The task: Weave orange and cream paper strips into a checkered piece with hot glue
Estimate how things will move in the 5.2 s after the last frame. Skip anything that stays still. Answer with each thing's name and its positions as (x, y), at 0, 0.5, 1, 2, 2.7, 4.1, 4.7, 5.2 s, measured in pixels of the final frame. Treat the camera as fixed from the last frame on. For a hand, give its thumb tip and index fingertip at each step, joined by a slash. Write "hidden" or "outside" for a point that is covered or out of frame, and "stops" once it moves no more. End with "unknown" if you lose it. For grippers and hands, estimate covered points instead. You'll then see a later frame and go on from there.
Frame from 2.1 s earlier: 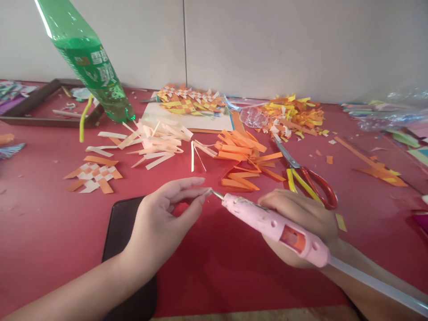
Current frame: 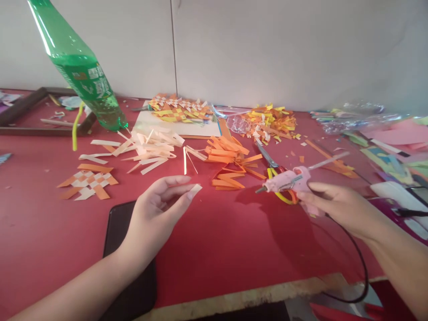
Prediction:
folded cream paper strip: (195, 190) (195, 190) (196, 192) (192, 203) (199, 209) (204, 222) (205, 228) (210, 210)
folded orange paper strip: (225, 185) (225, 185) (225, 185) (229, 219) (220, 208) (224, 215) (218, 212) (218, 210)
left hand: (198, 188)/(188, 184) (200, 188)/(188, 182) (199, 191)/(190, 185) (200, 192)/(190, 185) (209, 200)/(199, 195) (210, 209)/(200, 197) (212, 214)/(204, 202) (213, 218)/(204, 199)
right hand: (297, 192)/(302, 204) (297, 187)/(299, 181) (250, 184)/(249, 188) (221, 210)/(218, 190) (218, 206)/(227, 203) (219, 217)/(226, 204) (218, 211)/(226, 199) (218, 210)/(227, 198)

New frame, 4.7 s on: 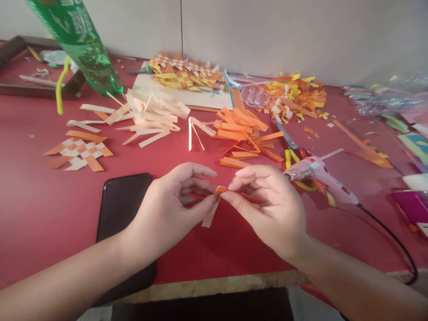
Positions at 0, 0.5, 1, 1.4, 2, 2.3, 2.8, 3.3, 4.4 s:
folded cream paper strip: (211, 210) (218, 191) (208, 209) (213, 213) (212, 213) (212, 213) (217, 213) (226, 201) (223, 199)
folded orange paper strip: (227, 193) (227, 191) (227, 191) (227, 192) (227, 192) (230, 195) (246, 200) (248, 204) (245, 201)
left hand: (220, 194)/(211, 180) (221, 199)/(211, 177) (220, 192)/(209, 170) (221, 195)/(208, 168) (221, 196)/(210, 170) (221, 197)/(212, 171) (224, 202)/(215, 170) (223, 203)/(212, 175) (225, 202)/(211, 178)
right hand: (228, 191)/(239, 179) (228, 191)/(239, 178) (228, 195)/(241, 178) (229, 195)/(241, 179) (230, 195)/(243, 181) (229, 196)/(243, 181) (232, 201)/(245, 184) (235, 205)/(247, 185) (230, 202)/(242, 186)

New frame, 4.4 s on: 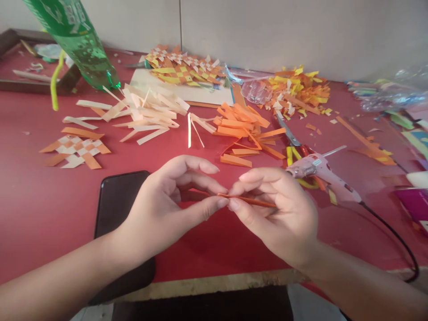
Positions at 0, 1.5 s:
folded cream paper strip: (223, 197) (227, 234)
folded orange paper strip: (246, 200) (233, 194)
left hand: (225, 200)/(211, 176) (214, 196)/(217, 194)
right hand: (231, 200)/(243, 184) (231, 209)/(231, 186)

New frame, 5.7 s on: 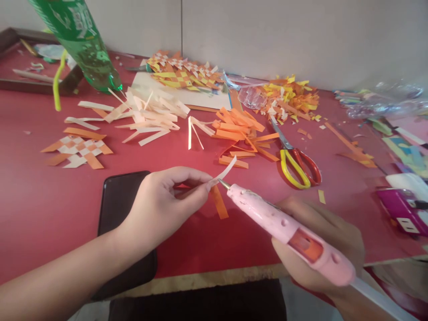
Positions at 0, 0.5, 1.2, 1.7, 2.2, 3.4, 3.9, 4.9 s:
pink hot glue gun: (291, 234) (288, 233) (317, 168) stops
folded cream paper strip: (222, 175) (226, 173) (221, 169) (221, 165) (219, 160) (220, 177) (215, 181) (230, 163)
folded orange paper strip: (219, 202) (221, 203) (219, 199) (218, 196) (220, 193) (219, 205) (221, 205) (227, 198)
folded orange paper strip: (236, 161) (236, 161) (236, 161) (240, 162) (244, 172) (255, 187) (238, 202) (229, 187)
left hand: (209, 187)/(212, 184) (211, 185)/(213, 183) (210, 181)/(209, 179) (210, 178)/(205, 176) (209, 170)/(205, 171) (213, 181)/(210, 182) (215, 184)/(215, 182) (214, 181)/(211, 184)
right hand: (284, 219)/(281, 228) (280, 220)/(278, 227) (328, 173)/(323, 163) (255, 170)/(245, 168) (251, 165)/(239, 168) (246, 176)/(246, 182) (232, 189)/(229, 194) (227, 179)/(245, 179)

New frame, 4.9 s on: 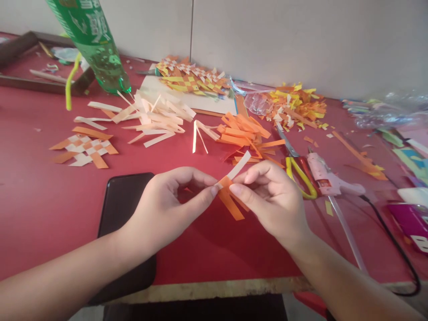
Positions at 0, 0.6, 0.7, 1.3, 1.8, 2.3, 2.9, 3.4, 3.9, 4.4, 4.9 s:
folded cream paper strip: (235, 169) (238, 172) (237, 171) (241, 177) (248, 181) (250, 185) (247, 183) (246, 182) (235, 170) (231, 168) (218, 174)
folded orange paper strip: (231, 205) (229, 207) (229, 207) (231, 215) (233, 217) (230, 214) (226, 224) (223, 217) (225, 207) (220, 203) (220, 211)
folded orange paper strip: (235, 194) (233, 199) (234, 199) (236, 207) (238, 210) (231, 209) (232, 215) (231, 209) (233, 202) (226, 194) (227, 204)
left hand: (218, 187)/(215, 189) (217, 188)/(215, 191) (217, 189)/(215, 191) (220, 195)/(220, 197) (225, 194)/(222, 198) (223, 194)/(222, 197) (227, 195)/(225, 194) (223, 191)/(222, 196) (221, 187)/(219, 185) (218, 182)/(217, 189) (206, 188)/(205, 174)
right hand: (232, 185)/(249, 186) (229, 188)/(248, 192) (229, 188)/(247, 191) (229, 188)/(227, 188) (227, 192)/(230, 195) (228, 194)/(231, 197) (233, 190)/(234, 198) (234, 186)/(232, 194) (226, 186)/(226, 189) (217, 200)/(222, 204) (223, 197)/(222, 191)

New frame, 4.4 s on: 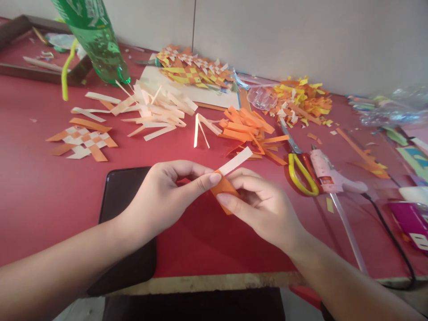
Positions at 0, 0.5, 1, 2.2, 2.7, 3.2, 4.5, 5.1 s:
folded cream paper strip: (234, 162) (220, 169) (221, 176) (221, 184) (220, 182) (219, 181) stops
folded orange paper strip: (222, 198) (222, 206) (216, 204) (233, 182) (225, 186) (221, 185) (219, 188) (224, 185)
folded orange paper strip: (229, 189) (229, 199) (219, 194) (232, 175) (223, 181) (220, 181) (218, 183) (222, 180)
left hand: (220, 177)/(219, 184) (208, 183)/(206, 169) (203, 178)/(207, 183) (203, 195)/(217, 190) (204, 204)/(217, 195) (209, 212)/(214, 207) (214, 230)/(223, 207) (208, 206)/(227, 200)
right hand: (219, 195)/(224, 199) (225, 192)/(223, 187) (220, 198)/(226, 195) (249, 184)/(235, 182) (228, 178)/(222, 174) (219, 179)/(220, 181) (219, 177)/(221, 184) (227, 176)/(220, 178)

